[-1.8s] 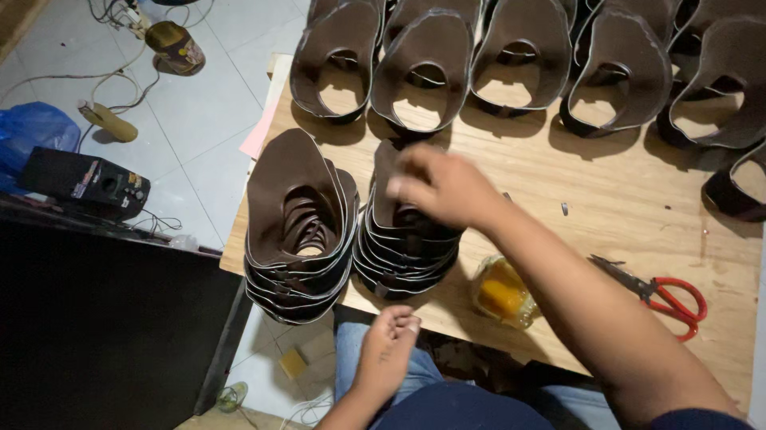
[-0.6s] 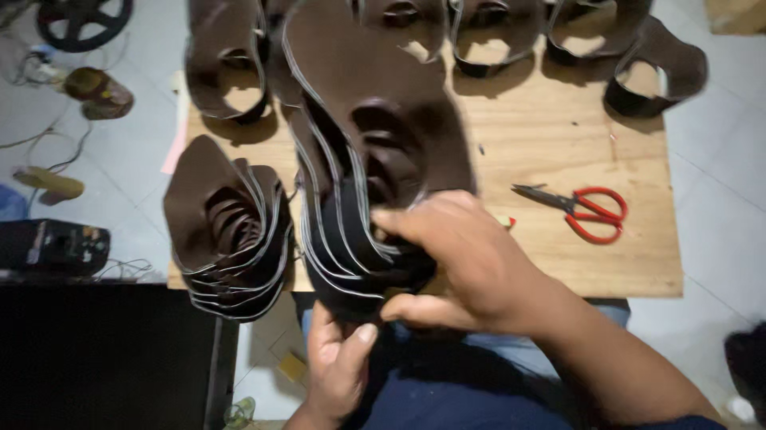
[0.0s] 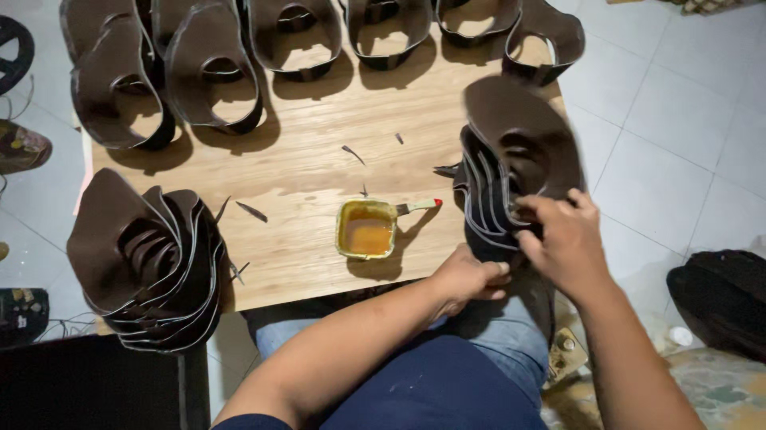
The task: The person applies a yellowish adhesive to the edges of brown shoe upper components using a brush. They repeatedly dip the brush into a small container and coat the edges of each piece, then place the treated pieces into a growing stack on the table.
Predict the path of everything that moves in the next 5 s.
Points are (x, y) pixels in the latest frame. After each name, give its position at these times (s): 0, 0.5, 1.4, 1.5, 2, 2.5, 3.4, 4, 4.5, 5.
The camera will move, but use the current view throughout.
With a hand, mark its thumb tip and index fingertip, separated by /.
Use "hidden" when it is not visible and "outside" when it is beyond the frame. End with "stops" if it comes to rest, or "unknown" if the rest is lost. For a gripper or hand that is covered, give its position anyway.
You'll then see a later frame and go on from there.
stack of brown shoe uppers: (517, 167) (503, 203) (492, 191) stops
brown shoe upper: hidden (509, 155) (436, 188) (374, 266) (292, 302) (308, 296) (300, 272) (306, 271) (304, 274) (333, 269)
glue brush with red tip: (416, 205) (416, 205) (416, 205) (416, 205) (416, 205) (416, 205) (390, 206) (383, 219) (399, 220) (424, 206)
left hand: (507, 262)/(506, 263) (467, 298)/(465, 284) (368, 272)/(339, 224) (365, 273)/(339, 227) (303, 276)/(296, 253) (323, 283)/(323, 305) (308, 258)/(325, 260) (318, 247)/(343, 248) (315, 258)/(320, 255) (345, 247)/(355, 247)
right hand: (515, 234)/(520, 202) (472, 193)/(496, 165) (484, 212)/(513, 186) (428, 258)/(444, 226) (429, 249)/(430, 236) (427, 224)/(420, 230) (381, 214)/(376, 209) (378, 229)/(380, 216) (394, 227)/(398, 218) (403, 228)/(403, 216)

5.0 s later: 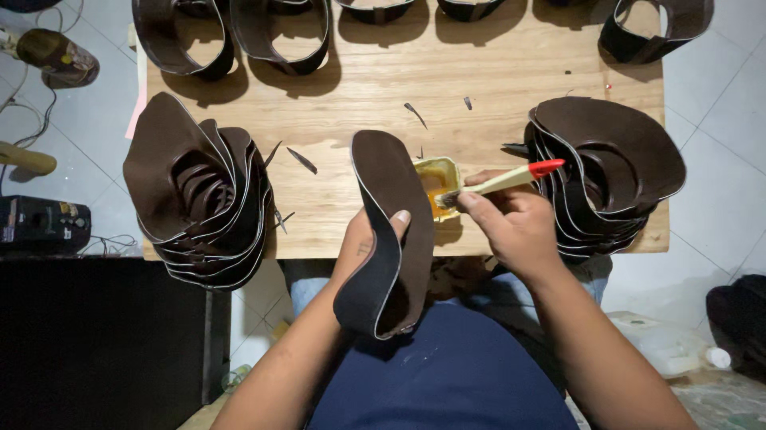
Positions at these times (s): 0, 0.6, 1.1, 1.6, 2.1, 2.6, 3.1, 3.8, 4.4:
brown shoe upper: (389, 233) (382, 226) (401, 254) (361, 222) (364, 220) (349, 239) (323, 213) (370, 214) (372, 217)
glue brush with red tip: (500, 182) (477, 213) (507, 187) (480, 221) (471, 232) (461, 185) (474, 191) (462, 216) (454, 225)
left hand: (405, 213)/(414, 213) (402, 200)/(416, 211) (419, 244)/(425, 238) (399, 217)/(402, 225) (395, 213)/(383, 235) (371, 224)/(370, 214) (364, 210)/(370, 219) (400, 206)/(402, 201) (400, 220)/(403, 215)
right hand: (468, 202)/(469, 189) (452, 227)/(451, 217) (470, 198)/(475, 184) (450, 225)/(452, 211) (445, 240)/(442, 229) (448, 196)/(450, 185) (459, 198)/(463, 188) (441, 224)/(443, 216) (436, 234)/(439, 224)

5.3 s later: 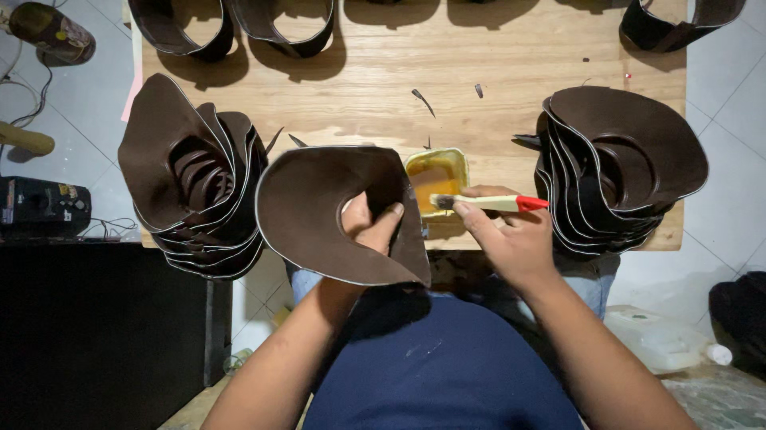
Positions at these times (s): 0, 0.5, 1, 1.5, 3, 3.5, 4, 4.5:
brown shoe upper: (347, 215) (389, 237) (360, 235) (360, 228) (379, 244) (389, 243) (377, 257) (374, 254)
glue brush with red tip: (491, 203) (465, 208) (467, 231) (466, 221) (475, 206) (469, 206) (465, 220) (471, 223)
left hand: (401, 208)/(405, 185) (413, 212)/(418, 199) (405, 214)/(414, 193) (406, 210)/(414, 184) (412, 226)/(413, 204) (408, 208)/(413, 182) (407, 211)/(408, 187) (400, 207)/(409, 195)
right hand: (462, 212)/(464, 197) (446, 215)/(448, 205) (448, 234)/(449, 223) (447, 230)/(448, 216) (450, 215)/(451, 205) (446, 211)/(448, 200) (448, 229)/(450, 219) (448, 232)/(450, 225)

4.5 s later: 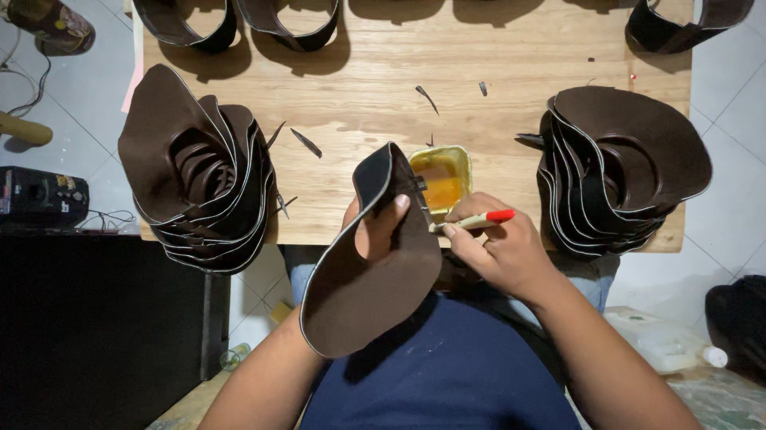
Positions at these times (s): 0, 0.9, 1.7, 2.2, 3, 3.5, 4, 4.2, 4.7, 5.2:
brown shoe upper: (375, 251) (363, 271) (398, 262) (381, 261) (358, 250) (370, 234) (393, 230) (398, 230) (391, 230) (389, 223)
glue brush with red tip: (473, 221) (492, 198) (478, 221) (482, 218) (456, 182) (494, 201) (508, 201) (507, 198) (509, 198) (507, 215)
left hand: (403, 204)/(411, 192) (403, 213)/(411, 209) (403, 205)/(403, 188) (410, 211)/(410, 195) (390, 231)/(391, 194) (394, 220)/(389, 216) (420, 219)/(426, 209) (424, 217)/(424, 213) (416, 222)/(419, 213) (415, 214)/(420, 201)
right hand: (450, 230)/(452, 222) (467, 204)/(467, 192) (455, 223)/(453, 208) (457, 228)/(458, 220) (444, 191)/(448, 182) (476, 205)/(478, 193) (478, 201)/(475, 193) (478, 199)/(474, 189) (482, 205)/(480, 197) (479, 216)/(474, 207)

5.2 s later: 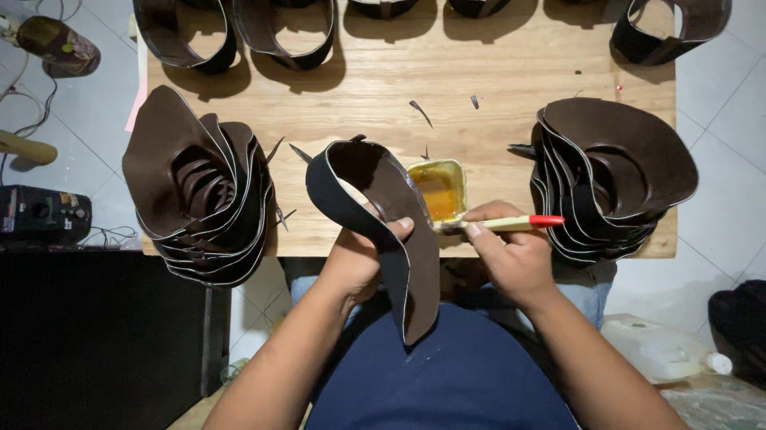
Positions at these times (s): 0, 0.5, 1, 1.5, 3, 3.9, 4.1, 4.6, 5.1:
brown shoe upper: (385, 233) (383, 229) (383, 231) (392, 250) (366, 237) (371, 266) (380, 271) (362, 274) (357, 265)
glue brush with red tip: (500, 223) (504, 224) (505, 225) (484, 194) (498, 214) (514, 208) (497, 212) (508, 215) (519, 208)
left hand: (411, 224)/(415, 211) (410, 223)/(418, 208) (409, 226)/(421, 217) (421, 253)/(430, 239) (413, 226)/(425, 227) (416, 245)/(430, 231) (427, 254)/(433, 252) (409, 245)/(417, 253) (405, 241)/(420, 239)
right hand: (473, 225)/(468, 216) (478, 230)/(471, 223) (479, 230)/(473, 221) (464, 201)/(460, 187) (470, 225)/(468, 223) (481, 213)/(477, 207) (467, 221)/(463, 214) (479, 226)/(476, 222) (495, 213)/(488, 204)

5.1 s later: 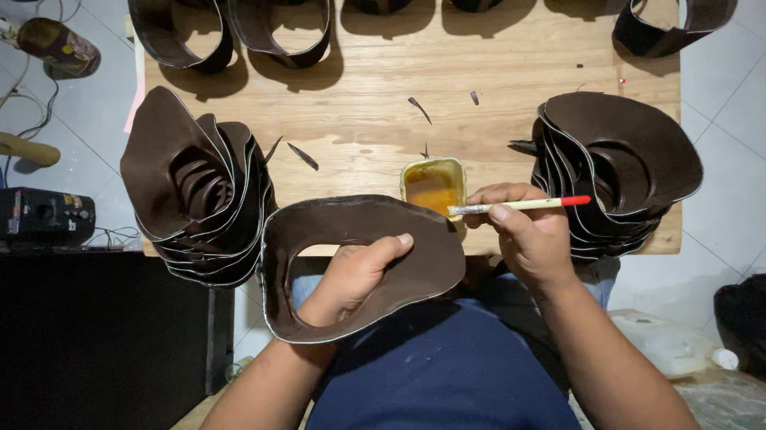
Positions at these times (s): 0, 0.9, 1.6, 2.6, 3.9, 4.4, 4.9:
brown shoe upper: (357, 265) (348, 272) (354, 280) (353, 272) (359, 253) (378, 249) (381, 248)
glue brush with red tip: (519, 205) (452, 189) (505, 196) (509, 200) (489, 201) (497, 205) (492, 196)
left hand: (404, 240)/(419, 238) (370, 220)/(384, 218) (401, 238)/(423, 236) (405, 238)/(424, 240) (377, 216)/(381, 199) (400, 214)/(411, 195) (403, 214)/(413, 195)
right hand: (495, 211)/(488, 202) (441, 195)/(445, 183) (476, 203)/(472, 199) (480, 208)/(478, 201) (473, 206)/(474, 199) (471, 204)/(468, 193) (464, 201)/(462, 192)

